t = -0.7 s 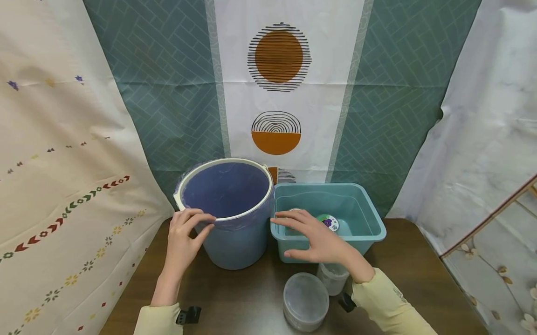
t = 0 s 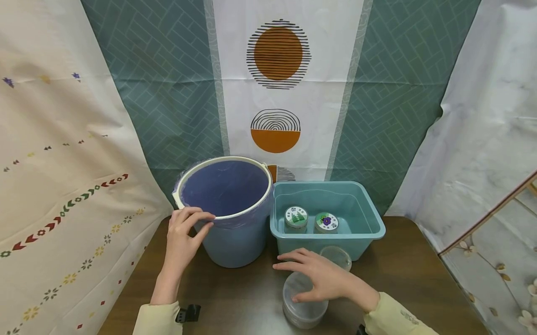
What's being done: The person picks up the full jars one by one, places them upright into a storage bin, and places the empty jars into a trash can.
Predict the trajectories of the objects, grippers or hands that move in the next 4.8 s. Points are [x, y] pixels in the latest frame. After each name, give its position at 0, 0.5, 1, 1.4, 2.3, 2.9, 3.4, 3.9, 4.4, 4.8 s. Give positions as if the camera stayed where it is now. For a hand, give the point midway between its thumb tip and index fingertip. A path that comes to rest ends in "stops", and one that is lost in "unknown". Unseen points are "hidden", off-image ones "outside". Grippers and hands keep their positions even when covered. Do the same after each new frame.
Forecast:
wide clear plastic jar: [305, 301] [305, 301] [303, 302] [299, 302] [295, 287] [291, 263] [281, 238] [258, 204] [240, 173] [239, 164]
right hand: [280, 284] [288, 305] [294, 310] [290, 308] [285, 293] [278, 268] [268, 242] [243, 207] [222, 173] [221, 162]

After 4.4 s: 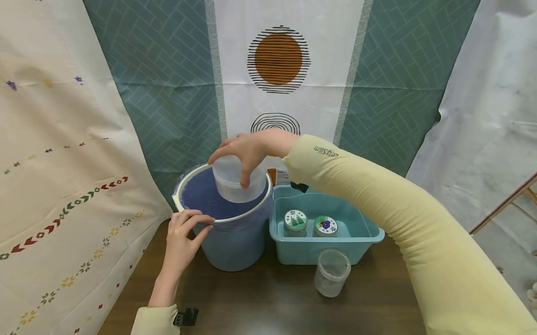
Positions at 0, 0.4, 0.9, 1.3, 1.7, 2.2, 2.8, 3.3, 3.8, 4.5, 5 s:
wide clear plastic jar: [240, 176] [239, 167] [246, 173] [247, 176] [247, 179] [245, 194] [242, 212] stops
right hand: [222, 176] [221, 165] [228, 169] [230, 172] [230, 173] [233, 174] [237, 173] [246, 167] [261, 168] [285, 191] [306, 216]

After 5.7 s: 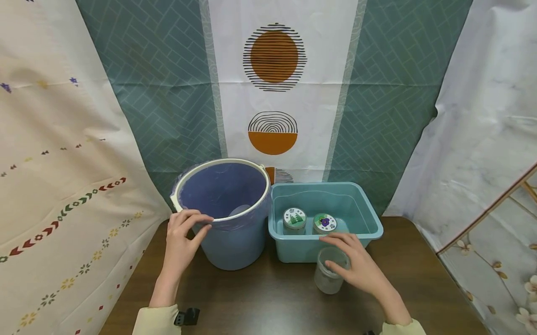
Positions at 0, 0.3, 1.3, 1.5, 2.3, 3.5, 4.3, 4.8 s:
narrow clear plastic jar: [331, 271] [331, 271] [329, 279] [329, 282] [328, 279] [300, 229] [255, 177] [241, 166]
right hand: [321, 252] [321, 258] [321, 272] [322, 275] [320, 278] [291, 222] [244, 169] [229, 159]

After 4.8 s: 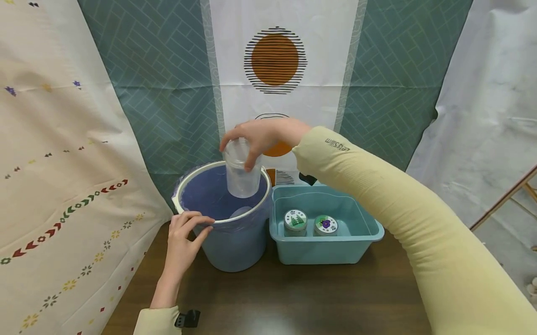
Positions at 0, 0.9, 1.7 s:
narrow clear plastic jar: [243, 168] [248, 193] [221, 215]
right hand: [230, 161] [232, 184] [240, 183]

